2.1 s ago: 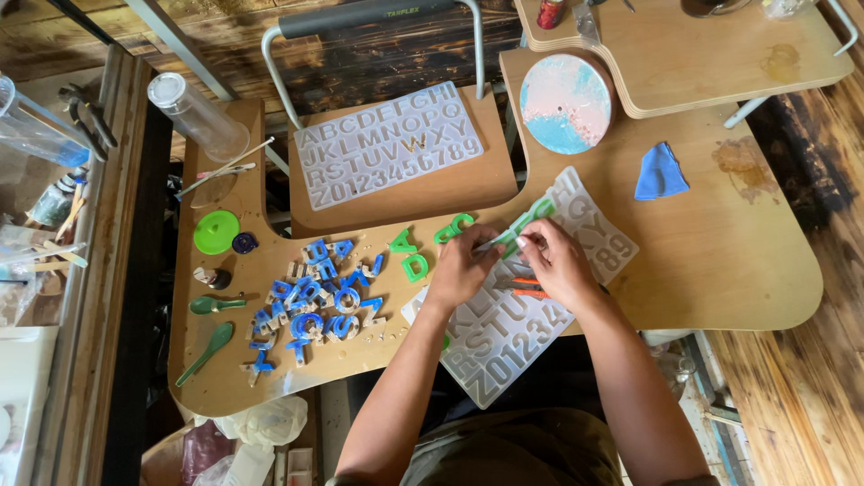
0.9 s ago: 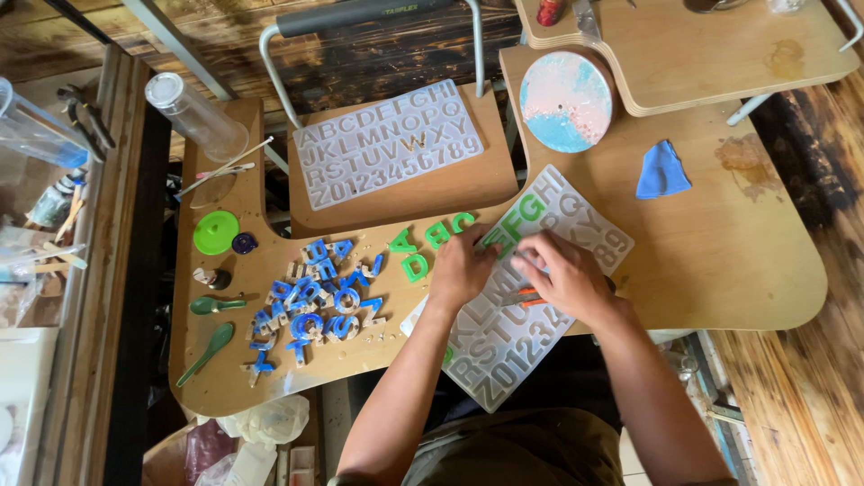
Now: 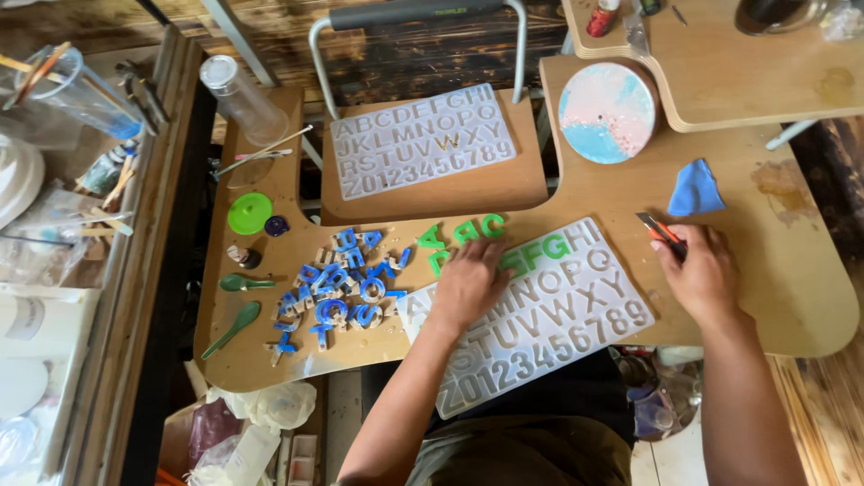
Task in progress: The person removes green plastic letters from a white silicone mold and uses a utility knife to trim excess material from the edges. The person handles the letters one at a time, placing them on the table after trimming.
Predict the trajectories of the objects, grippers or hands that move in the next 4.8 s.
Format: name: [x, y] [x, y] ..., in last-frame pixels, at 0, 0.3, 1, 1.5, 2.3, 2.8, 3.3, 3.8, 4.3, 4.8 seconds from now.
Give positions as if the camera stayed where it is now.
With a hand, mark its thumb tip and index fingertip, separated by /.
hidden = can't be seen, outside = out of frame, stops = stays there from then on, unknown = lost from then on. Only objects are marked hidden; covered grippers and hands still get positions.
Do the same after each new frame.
white silicone alphabet mold: [527, 313] [515, 313] [520, 314] [512, 317] [505, 318] [503, 319] [506, 322] [509, 320] [512, 318] [527, 302]
green letter J: [406, 334] [406, 334] [406, 334] [406, 334] [406, 334] [406, 334] [406, 334] [406, 334] [406, 334] [425, 306]
left hand: [511, 272]/[505, 237] [441, 329]/[435, 343] [385, 337]/[390, 311] [390, 345]/[388, 328] [442, 361]/[436, 367] [460, 348]/[454, 335] [461, 350]/[456, 336] [371, 355]/[377, 351] [402, 334]/[406, 332] [423, 294]/[430, 301]
right hand: [660, 246]/[671, 232] [574, 273]/[577, 249] [541, 291]/[537, 270] [521, 308]/[527, 282] [519, 309]/[521, 288] [516, 309]/[521, 286] [517, 309]/[521, 286] [519, 309]/[522, 288] [523, 304]/[530, 282] [533, 281]/[535, 258]

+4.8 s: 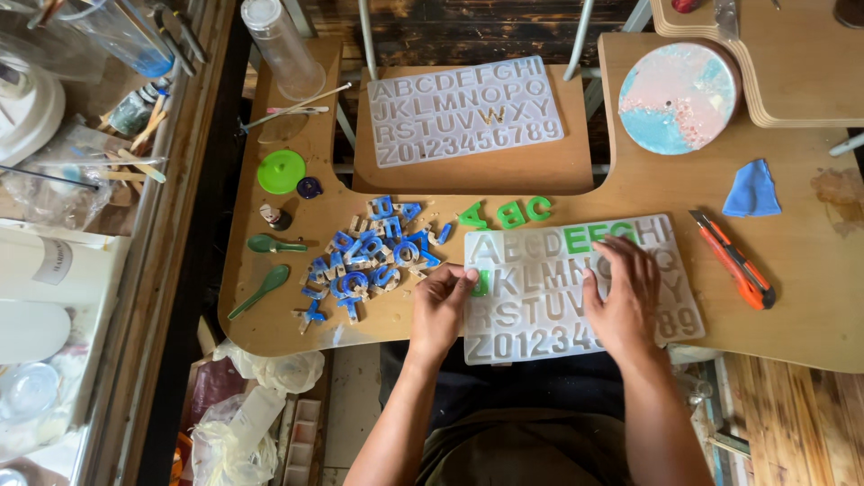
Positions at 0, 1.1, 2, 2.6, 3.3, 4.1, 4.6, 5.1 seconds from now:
white silicone alphabet mold: [582, 289] [593, 275] stops
green letter J: [482, 283] [497, 270] stops
left hand: [472, 271]/[478, 278] [494, 266]/[498, 268] [495, 265]/[496, 269] [496, 264]/[497, 271] [494, 266]/[497, 272] [494, 260]/[494, 267] stops
right hand: [586, 268]/[594, 245] [514, 268]/[508, 250] [499, 291]/[499, 255] [500, 288]/[502, 256] [504, 288]/[503, 260] stops

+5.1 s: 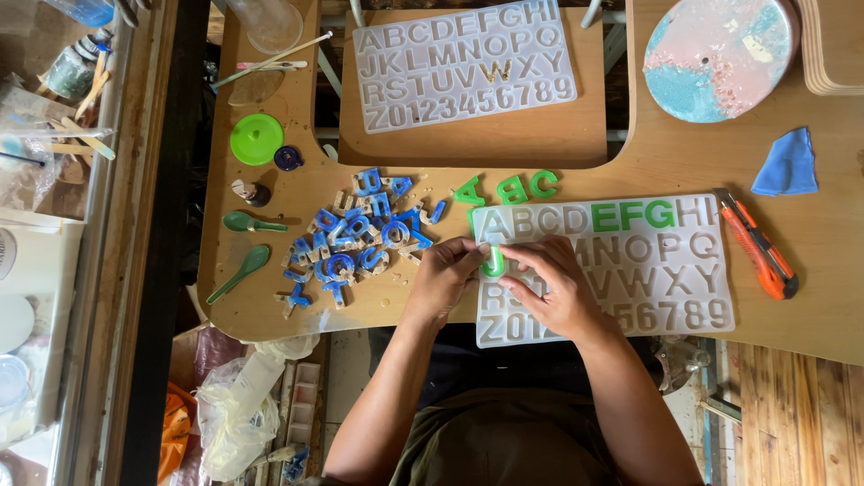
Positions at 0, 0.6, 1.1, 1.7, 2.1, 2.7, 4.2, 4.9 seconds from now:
green letter J: [494, 263] [498, 264] [500, 270] [519, 259] [539, 265] [541, 320] stops
left hand: [489, 247]/[491, 256] [488, 250]/[485, 257] [487, 250]/[484, 258] [496, 259]/[488, 256] [484, 274]/[467, 255] [543, 332]/[550, 301] [530, 324]/[540, 339] [529, 330]/[527, 331]
right hand: [503, 280]/[500, 248] [505, 275]/[504, 243] [503, 278]/[505, 257] [522, 268]/[525, 247] [551, 272]/[548, 255] [574, 326]/[560, 308] [565, 321]/[557, 325] [565, 321]/[541, 317]

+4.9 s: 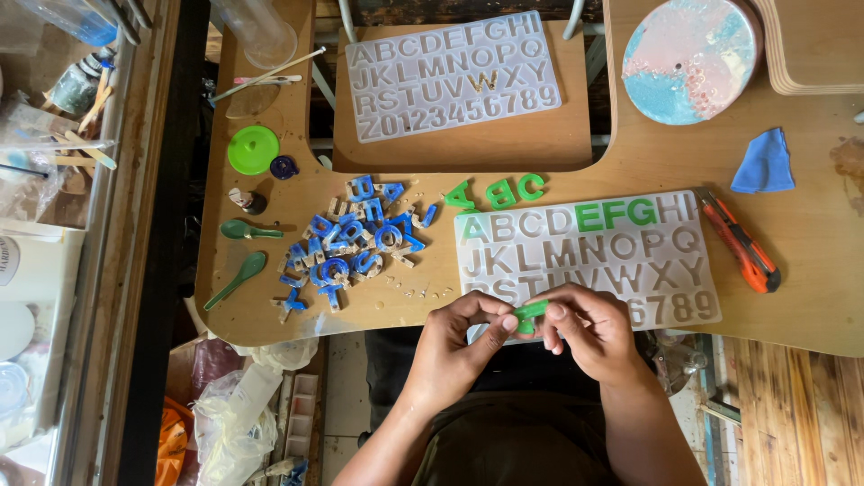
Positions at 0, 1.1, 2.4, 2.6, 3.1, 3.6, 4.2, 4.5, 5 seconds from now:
green letter J: [528, 316] [530, 327] [470, 285] [461, 293] [509, 315] [407, 290] stops
left hand: [515, 320]/[514, 321] [514, 322]/[524, 332] [461, 300]/[462, 300] [451, 310]/[452, 300] [497, 323]/[501, 317] [395, 302]/[394, 293] [482, 249]/[465, 254] [471, 242]/[464, 240] [466, 250]/[445, 232]
right hand: [551, 311]/[528, 309] [544, 316]/[533, 312] [539, 297]/[531, 300] [537, 305]/[533, 297] [519, 301]/[508, 298] [601, 275]/[591, 255] [583, 280]/[575, 263] [583, 281]/[574, 266] [570, 302]/[558, 288]

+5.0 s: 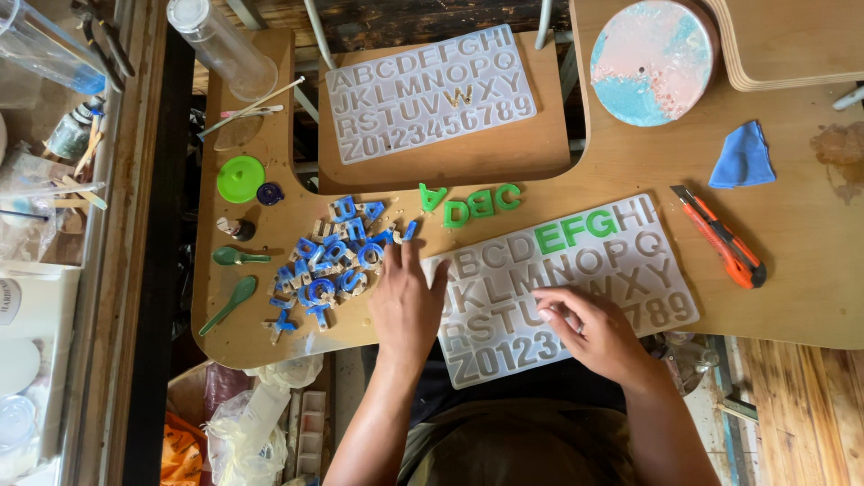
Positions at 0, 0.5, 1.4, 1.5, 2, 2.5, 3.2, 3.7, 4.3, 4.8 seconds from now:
white silicone alphabet mold: [558, 289] [548, 299] [527, 292] stops
green letter E: [549, 238] [549, 238] [503, 257] [502, 258] stops
left hand: [443, 264]/[422, 247] [520, 262]/[519, 247] [492, 258]/[502, 252] [503, 263]/[504, 253] [497, 262]/[502, 253] [494, 257]/[505, 245] [494, 262]/[508, 248] stops
right hand: [547, 310]/[535, 296] [541, 326]/[529, 311] [522, 255]/[516, 243] [523, 254]/[513, 247] [526, 250]/[517, 247] [527, 254]/[526, 245] [522, 255]/[523, 247] [519, 256]/[521, 251] [529, 261]/[524, 252] [527, 263]/[519, 253]

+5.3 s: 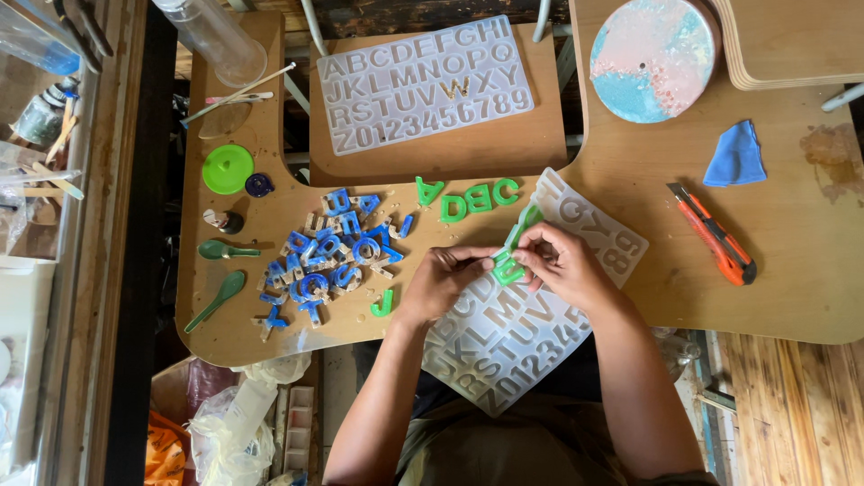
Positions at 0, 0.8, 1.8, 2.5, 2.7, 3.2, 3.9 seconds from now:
orange utility knife: [714, 235] [714, 235] [714, 235] [714, 235] [714, 235] [710, 228] [596, 334]
green letter J: [383, 304] [383, 304] [383, 304] [384, 303] [384, 303] [416, 317] [484, 331]
green letter E: [506, 269] [507, 263] [507, 262] [517, 243] [507, 248] stops
left hand: [497, 262]/[504, 246] [499, 261]/[503, 249] [490, 249]/[496, 246] [435, 289]/[431, 293] [390, 322]/[377, 299] [428, 335]/[414, 325] [489, 359]/[483, 300]
right hand: [519, 256]/[517, 249] [521, 275]/[519, 261] [517, 270]/[519, 260] [537, 248]/[534, 244] [526, 249]/[525, 244] [698, 232]/[737, 189] [591, 360]/[579, 306]

